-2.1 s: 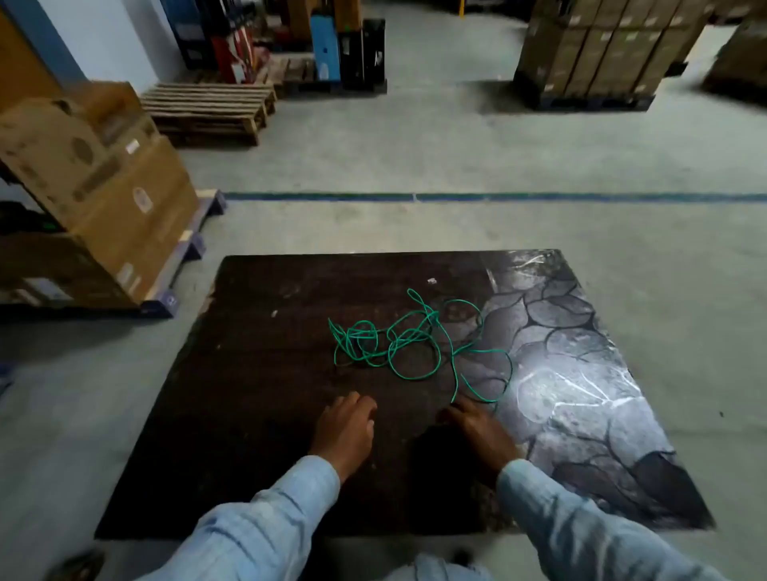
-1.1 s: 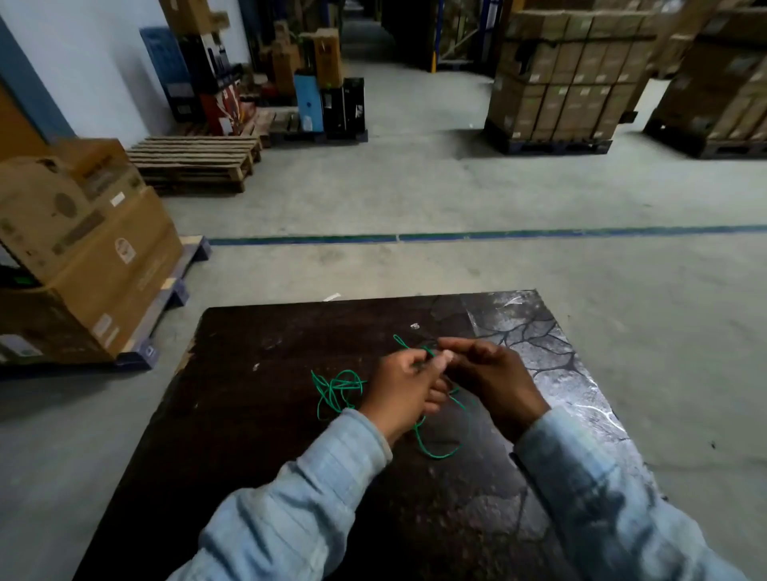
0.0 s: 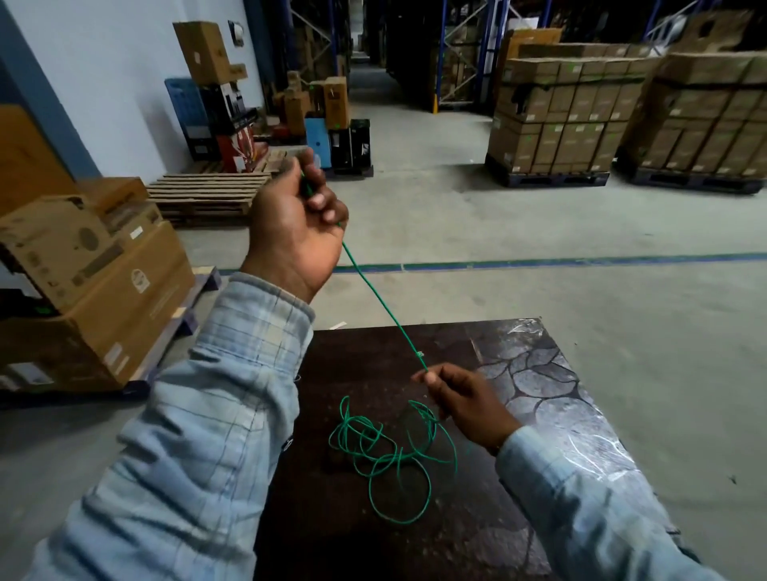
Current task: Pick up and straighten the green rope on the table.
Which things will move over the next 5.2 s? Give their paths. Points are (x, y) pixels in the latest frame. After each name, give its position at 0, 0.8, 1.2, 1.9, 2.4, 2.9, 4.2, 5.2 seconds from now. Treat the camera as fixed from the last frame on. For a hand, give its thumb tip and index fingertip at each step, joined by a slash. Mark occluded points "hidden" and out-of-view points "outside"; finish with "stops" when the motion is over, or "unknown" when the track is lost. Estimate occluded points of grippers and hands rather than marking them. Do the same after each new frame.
thin green rope: (398, 449) (420, 425) (426, 336) (437, 409) (425, 340) (468, 328) (379, 371) (434, 340)
left hand: (302, 163)/(318, 153) (391, 271)/(391, 295) (244, 180)/(253, 189) (367, 258)/(381, 274) (269, 162)/(283, 173) (267, 181)/(285, 189) (341, 330)/(334, 312) (303, 377)/(251, 350)
right hand: (426, 377)/(414, 382) (447, 320)/(458, 339) (436, 360)/(454, 372) (402, 367)/(420, 373) (462, 394)/(465, 399) (471, 327)/(469, 339) (481, 350)/(485, 339) (489, 262)/(465, 269)

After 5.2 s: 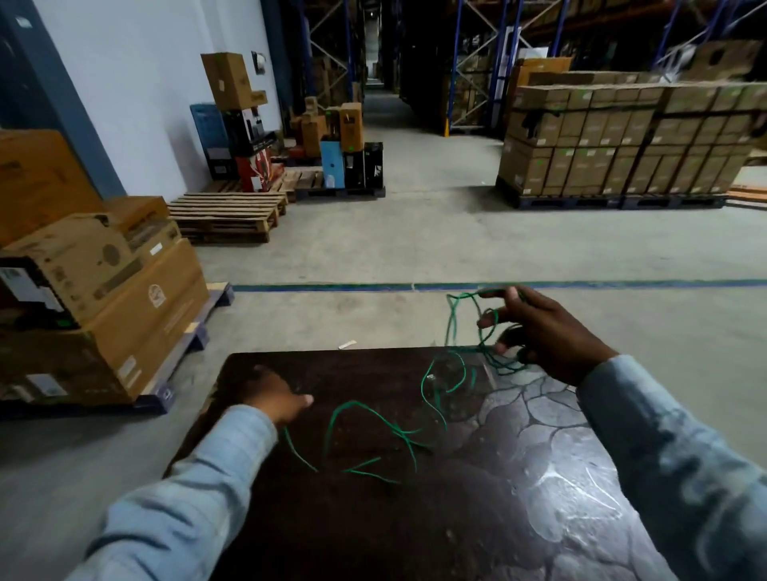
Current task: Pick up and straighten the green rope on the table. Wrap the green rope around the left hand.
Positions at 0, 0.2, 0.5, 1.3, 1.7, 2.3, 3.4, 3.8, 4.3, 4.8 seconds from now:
thin green rope: (448, 365) (422, 389) (381, 358) (361, 415) (358, 393) (375, 385) (417, 396) (406, 410) (382, 447) (372, 458)
left hand: (316, 399)/(265, 370) (435, 358)/(423, 329) (351, 265)/(361, 271) (376, 220)/(381, 228) (372, 58)/(377, 70) (196, 183)/(182, 207) (462, 456)/(432, 395) (411, 343)/(418, 365) (383, 340)/(367, 364) (394, 334)/(399, 345)
right hand: (506, 290)/(481, 296) (463, 266)/(437, 277) (533, 257)/(511, 265) (506, 349)/(509, 330) (406, 394)/(388, 390) (531, 344)/(528, 342) (476, 207)/(465, 174) (479, 262)/(464, 267) (500, 344)/(497, 346) (463, 344)/(482, 369)

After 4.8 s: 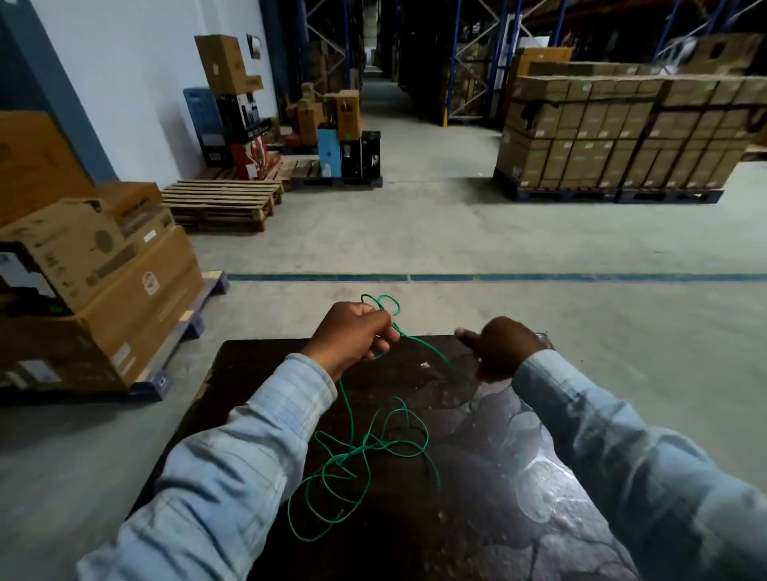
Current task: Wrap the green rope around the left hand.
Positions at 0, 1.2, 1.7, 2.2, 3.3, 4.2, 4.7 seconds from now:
thin green rope: (366, 441) (375, 432) (378, 434) (374, 405) (388, 411) (375, 404) (395, 392)
left hand: (388, 320)/(393, 330) (323, 258)/(340, 281) (407, 263)/(406, 285) (411, 310)/(413, 321) (420, 291)/(424, 293) (354, 341)/(364, 343) (388, 325)/(387, 331)
right hand: (457, 331)/(475, 356) (511, 348)/(503, 354) (442, 283)/(428, 281) (407, 320)/(450, 222) (391, 336)/(410, 307) (499, 253)/(505, 237) (440, 271)/(433, 289)

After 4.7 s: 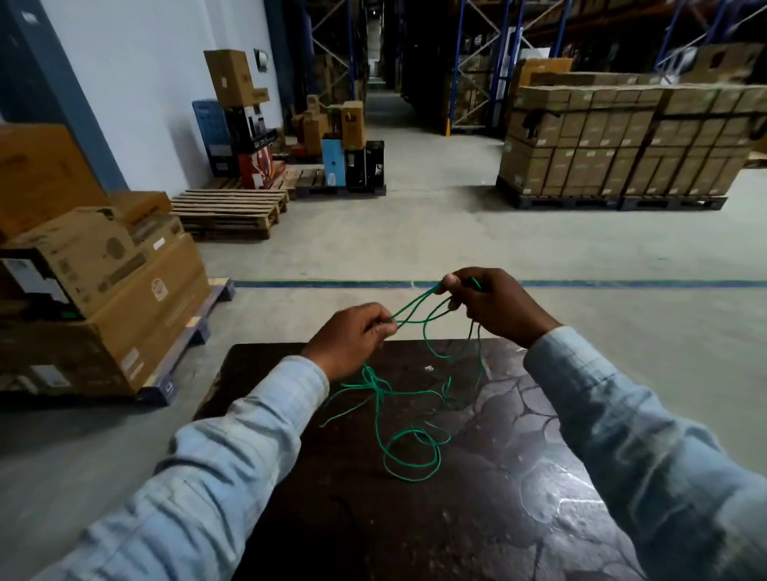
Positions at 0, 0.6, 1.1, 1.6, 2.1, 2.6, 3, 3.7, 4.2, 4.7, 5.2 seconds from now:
thin green rope: (401, 389) (465, 418) (448, 436) (430, 431) (444, 432) (437, 427) (404, 417) (450, 427) (411, 432) (425, 440) (443, 421)
left hand: (394, 326)/(393, 331) (379, 265)/(389, 292) (403, 219)/(430, 206) (389, 197)/(418, 188) (409, 301)/(415, 316) (392, 218)/(412, 225) (362, 210)/(385, 230) (438, 335)/(429, 360) (385, 203)/(423, 187) (433, 302)/(439, 342) (443, 256)/(481, 287)
right hand: (444, 273)/(437, 291) (434, 348)/(442, 307) (387, 317)/(378, 320) (372, 310)/(374, 321) (414, 321)/(421, 320) (415, 320)/(401, 329) (382, 380)/(378, 357) (447, 330)/(446, 324) (387, 383)/(376, 388) (437, 354)/(439, 349) (437, 321)/(456, 343)

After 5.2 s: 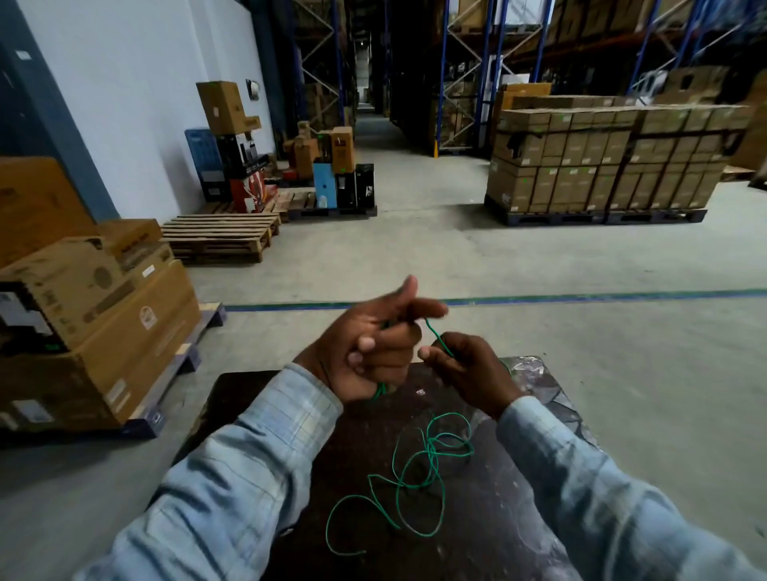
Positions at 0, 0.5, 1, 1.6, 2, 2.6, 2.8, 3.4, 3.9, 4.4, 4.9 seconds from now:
thin green rope: (425, 455) (389, 415) (412, 449) (429, 450) (414, 472) (452, 479) (478, 449) (407, 364) (420, 360) (394, 304) (390, 327)
left hand: (419, 288)/(456, 319) (306, 208)/(345, 191) (390, 300)/(402, 314) (357, 256)/(377, 282) (325, 190)/(355, 206) (396, 305)/(407, 325) (413, 330)/(409, 386) (422, 274)/(459, 248) (408, 273)/(420, 295) (343, 191)/(384, 181) (423, 311)/(415, 364)
right hand: (420, 350)/(440, 371) (388, 437)/(391, 424) (418, 388)/(423, 399) (439, 351)/(424, 366) (442, 389)/(437, 404) (440, 370)/(438, 387) (478, 306)/(469, 319) (453, 294)/(394, 323) (414, 312)/(405, 320) (404, 313)/(391, 323) (421, 345)/(409, 343)

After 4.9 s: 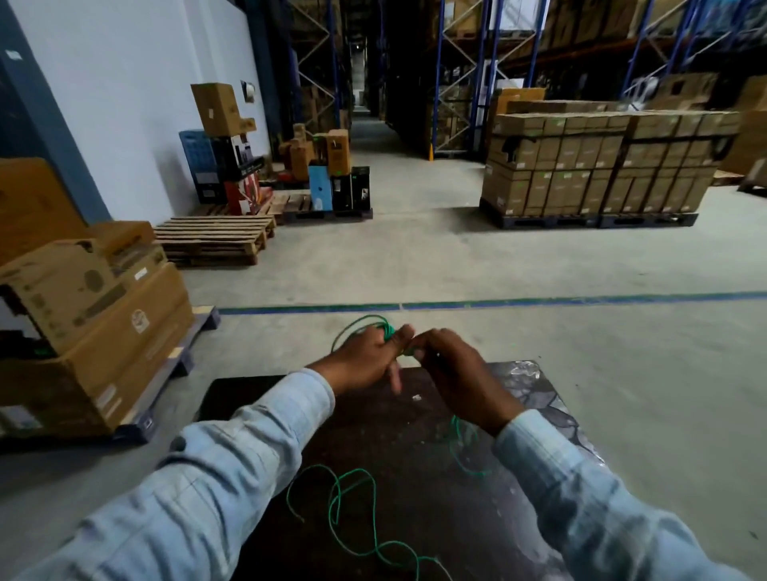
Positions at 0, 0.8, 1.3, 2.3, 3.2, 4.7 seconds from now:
thin green rope: (386, 335) (382, 320) (410, 360) (395, 312) (388, 365) (417, 462)
left hand: (420, 319)/(412, 372) (379, 228)/(420, 237) (453, 359)/(431, 405) (386, 245)/(418, 238) (428, 380)/(402, 403) (451, 491)/(401, 521)
right hand: (418, 353)/(406, 351) (400, 384)/(400, 393) (444, 363)/(444, 360) (395, 413)/(395, 403) (450, 373)/(440, 384) (511, 291)/(505, 301)

